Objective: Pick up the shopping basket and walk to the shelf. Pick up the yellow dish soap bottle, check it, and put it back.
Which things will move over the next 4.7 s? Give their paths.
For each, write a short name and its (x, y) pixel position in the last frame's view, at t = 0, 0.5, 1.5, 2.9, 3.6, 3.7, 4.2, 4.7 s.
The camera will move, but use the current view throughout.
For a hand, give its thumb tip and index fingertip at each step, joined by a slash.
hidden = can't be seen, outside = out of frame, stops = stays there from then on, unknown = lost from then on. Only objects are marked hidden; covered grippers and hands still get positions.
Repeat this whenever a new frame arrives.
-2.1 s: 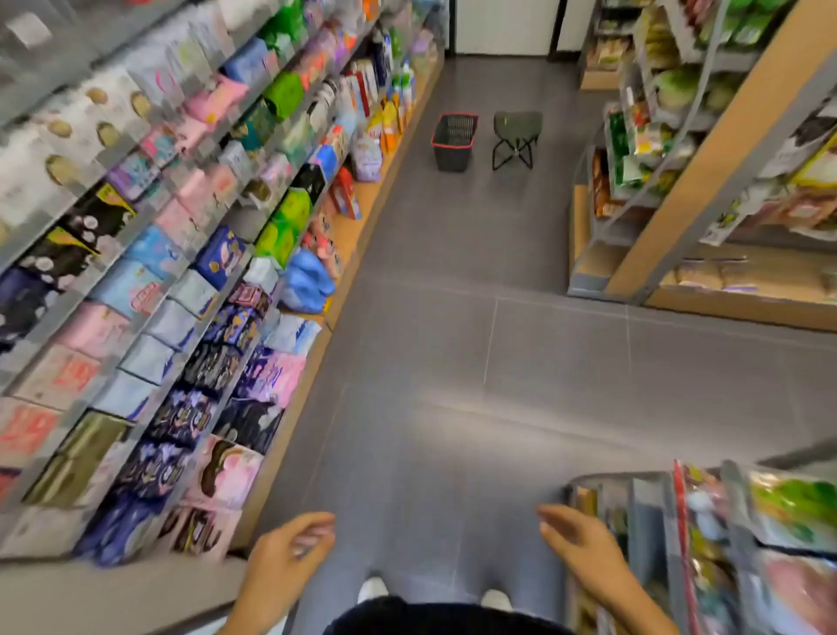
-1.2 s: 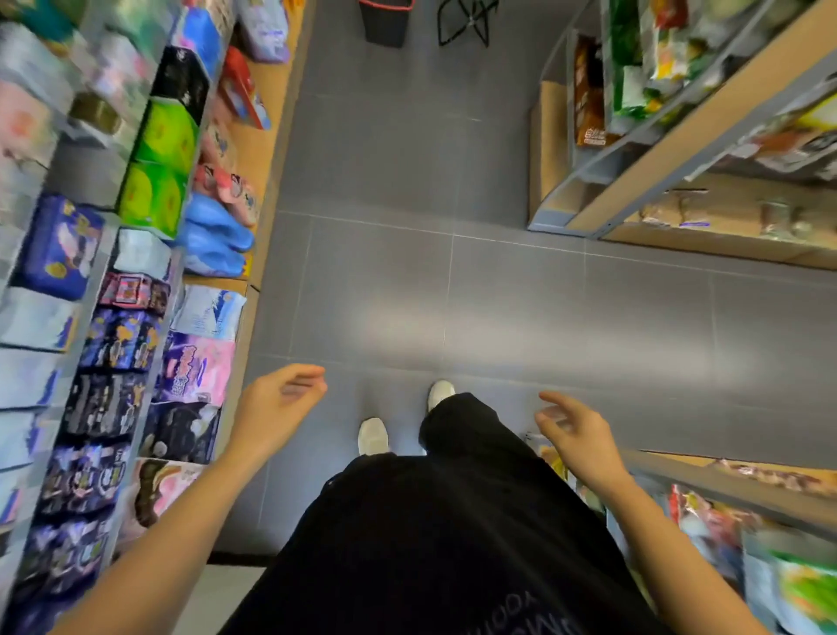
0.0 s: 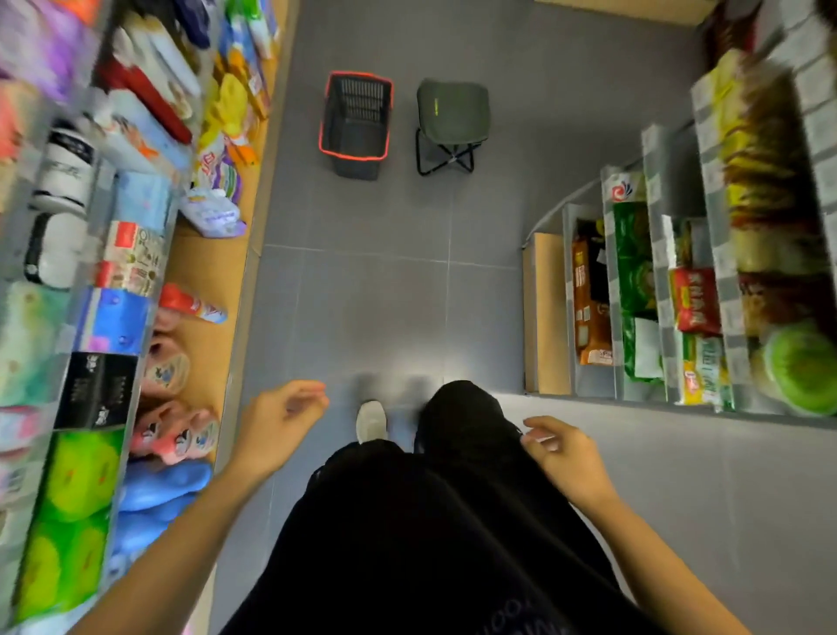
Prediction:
yellow dish soap pump bottle: hidden (249, 93) (249, 93) (249, 93) (258, 59) (264, 50) (303, 49) (321, 59)
left hand: (324, 405)/(330, 395) (356, 189)/(359, 177) outside (284, 77)/(279, 77) (290, 52)/(258, 51) (298, 40)/(265, 36) (328, 20)/(304, 16) (341, 23)/(324, 20)
right hand: (523, 442)/(522, 429) (519, 194)/(517, 190) outside (255, 49)/(238, 43) (257, 19)/(261, 13) (264, 3)/(265, 0) outside outside

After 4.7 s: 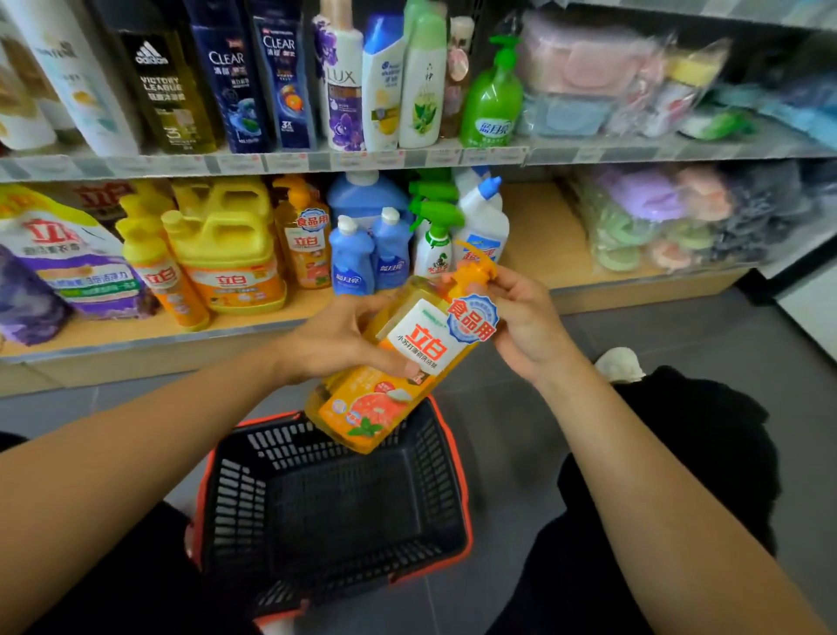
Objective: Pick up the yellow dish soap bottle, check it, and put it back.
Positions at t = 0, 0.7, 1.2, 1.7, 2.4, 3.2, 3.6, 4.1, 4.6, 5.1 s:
yellow dish soap pump bottle: (399, 363) (397, 341) (387, 359) (416, 311) (376, 335) (387, 329) (356, 288) (340, 313) (367, 349) (373, 329)
left hand: (414, 376)/(419, 331) (412, 376)/(382, 285) (416, 361)/(393, 319) (387, 382)/(349, 343) (345, 357)/(302, 330) (357, 332)/(365, 296) (339, 305)/(320, 293) (336, 298)/(307, 290) (349, 336)/(363, 290) (342, 337)/(315, 284)
right hand: (462, 293)/(457, 275) (452, 291)/(455, 284) (410, 333)/(400, 303) (429, 281)/(421, 277) (417, 346)/(414, 347) (363, 356)/(367, 294) (348, 331)/(358, 282) (344, 355)/(355, 284) (352, 360)/(363, 294) (375, 316)/(387, 277)

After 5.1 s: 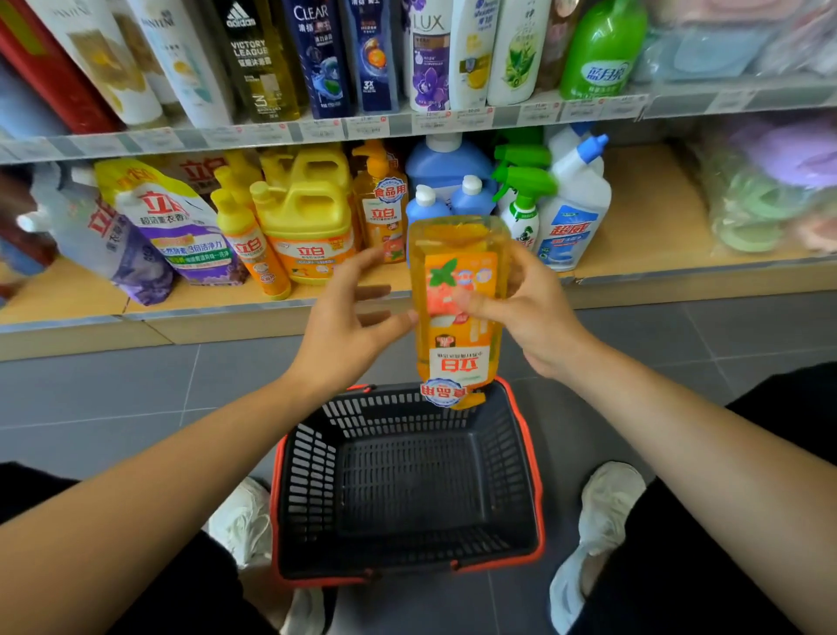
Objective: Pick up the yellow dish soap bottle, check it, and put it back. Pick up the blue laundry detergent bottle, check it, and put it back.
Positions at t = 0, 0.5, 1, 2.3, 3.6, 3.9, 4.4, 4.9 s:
yellow dish soap pump bottle: (458, 308) (482, 263) (420, 290) (344, 290) stops
small blue detergent bottle with white cap: (426, 206) (426, 206) (426, 206) (421, 240) (388, 268) (409, 259) (412, 273) (419, 274)
left hand: (418, 314)/(391, 257) (415, 358)/(418, 355) (361, 274)/(361, 288) (338, 328)/(334, 299) (408, 294)/(399, 268) (417, 294)/(403, 256) (424, 298)/(434, 268) (438, 285)/(434, 267)
right hand: (454, 294)/(469, 251) (511, 238)/(533, 215) (481, 314)/(480, 309) (431, 245)/(424, 217) (440, 236)/(432, 217) (436, 205)/(443, 227) (438, 208)/(444, 208) (442, 188)/(472, 218)

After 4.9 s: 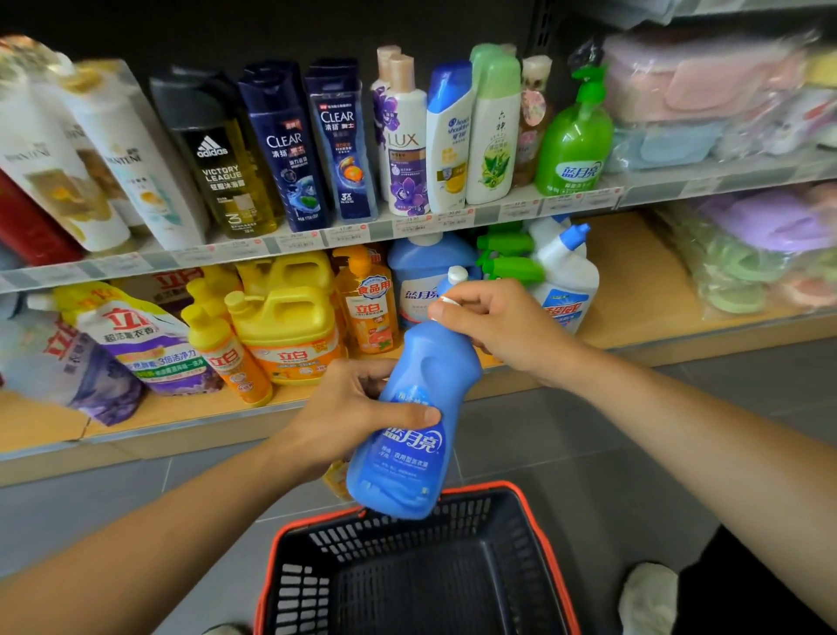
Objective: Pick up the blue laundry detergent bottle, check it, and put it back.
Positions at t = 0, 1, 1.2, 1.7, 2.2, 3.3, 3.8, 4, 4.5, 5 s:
small blue detergent bottle with white cap: (416, 416) (392, 415) (393, 405) (386, 372) (435, 352) (402, 389) (417, 385) (407, 369) (383, 415) (392, 446)
small blue detergent bottle with white cap: (454, 279) (454, 279) (454, 279) (454, 279) (454, 279) (454, 279) (454, 279) (454, 279) (452, 312) (456, 316)
left hand: (437, 420)/(430, 391) (438, 419)/(407, 392) (437, 410)/(411, 382) (395, 353)/(400, 340) (387, 349)/(363, 316) (444, 363)/(407, 356) (415, 429)/(414, 403) (413, 408)/(399, 388) (387, 416)/(378, 381) (390, 449)/(384, 428)
right hand: (431, 306)/(467, 333) (455, 295)/(457, 335) (454, 313)/(432, 296) (421, 439)/(412, 367) (455, 362)/(464, 306) (414, 404)/(420, 334) (447, 336)/(455, 303) (454, 318)/(455, 304) (457, 306)/(452, 275) (447, 305)/(454, 284)

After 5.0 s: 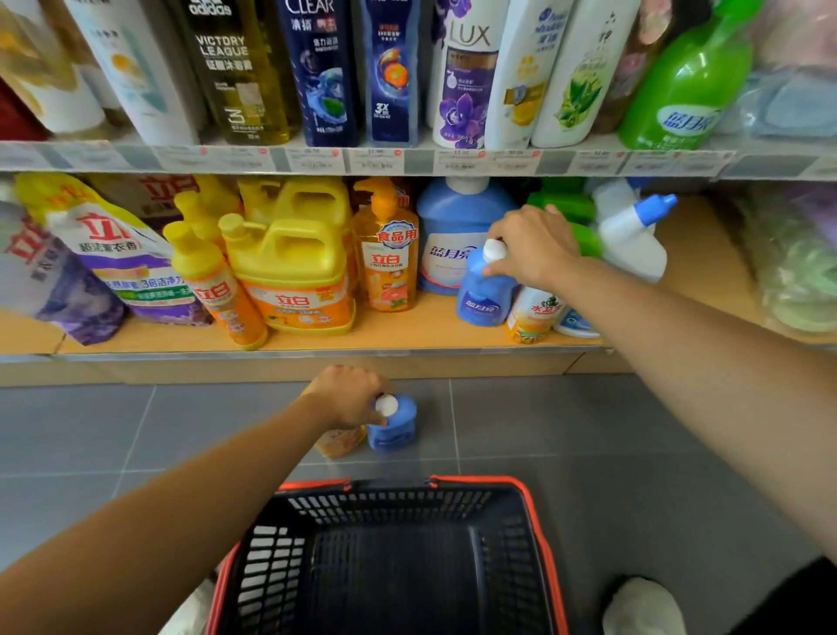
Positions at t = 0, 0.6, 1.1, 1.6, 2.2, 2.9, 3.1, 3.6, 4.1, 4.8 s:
small blue detergent bottle with white cap: (392, 422) (391, 448) stops
small blue detergent bottle with white cap: (488, 284) (461, 326) (452, 437) (466, 528) outside (519, 474) (506, 465) (484, 437) (545, 405) (474, 386)
left hand: (388, 419)/(384, 395) (440, 348)/(430, 291) (431, 421)/(405, 376) (425, 454)/(445, 421) (458, 488)/(477, 440) (469, 460)/(461, 365) (465, 448)/(455, 355) (450, 395)/(448, 361) (481, 429)/(459, 334) (427, 346)/(415, 274)
right hand: (480, 269)/(491, 245) (484, 272)/(481, 253) (516, 336)/(498, 306) (516, 353)/(515, 350) (542, 354)/(546, 347) (574, 312)/(546, 328) (582, 307)/(540, 319) (502, 387)/(523, 303) (526, 333)/(523, 293) (481, 378)/(508, 292)

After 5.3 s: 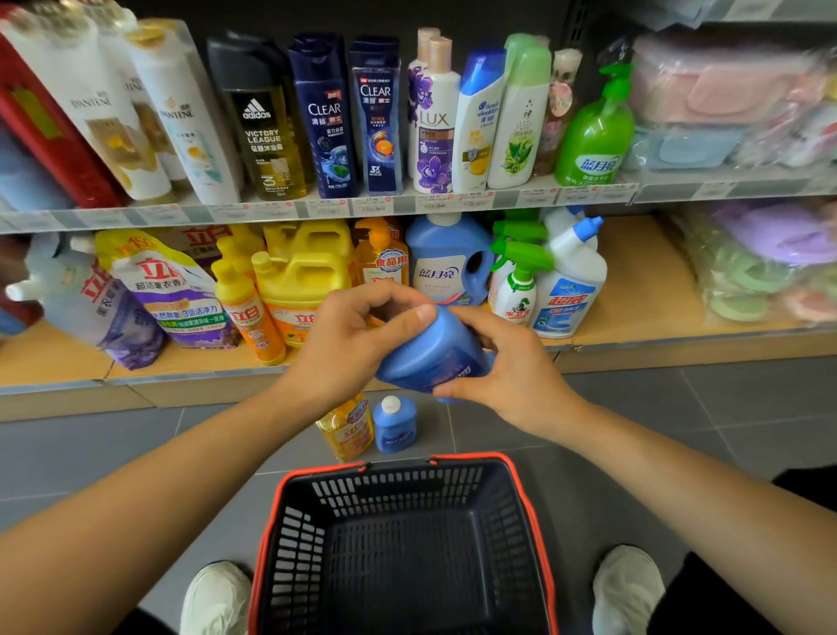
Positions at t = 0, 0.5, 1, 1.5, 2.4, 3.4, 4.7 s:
small blue detergent bottle with white cap: (433, 351) (442, 341) (435, 352) (417, 295) (428, 308) (447, 399) (435, 412)
large blue laundry detergent jug with handle: (449, 259) (449, 259) (449, 259) (449, 259) (449, 259) (449, 259) (407, 274)
left hand: (425, 311)/(433, 310) (423, 330)/(433, 293) (410, 298)/(414, 270) (356, 265)/(367, 241) (366, 290)/(367, 283) (373, 385)/(362, 376) (364, 390)/(353, 392)
right hand: (434, 388)/(437, 315) (437, 369)/(448, 305) (432, 369)/(456, 305) (453, 359)/(465, 307) (483, 322)/(481, 293) (454, 405)/(457, 377) (434, 294)/(460, 279)

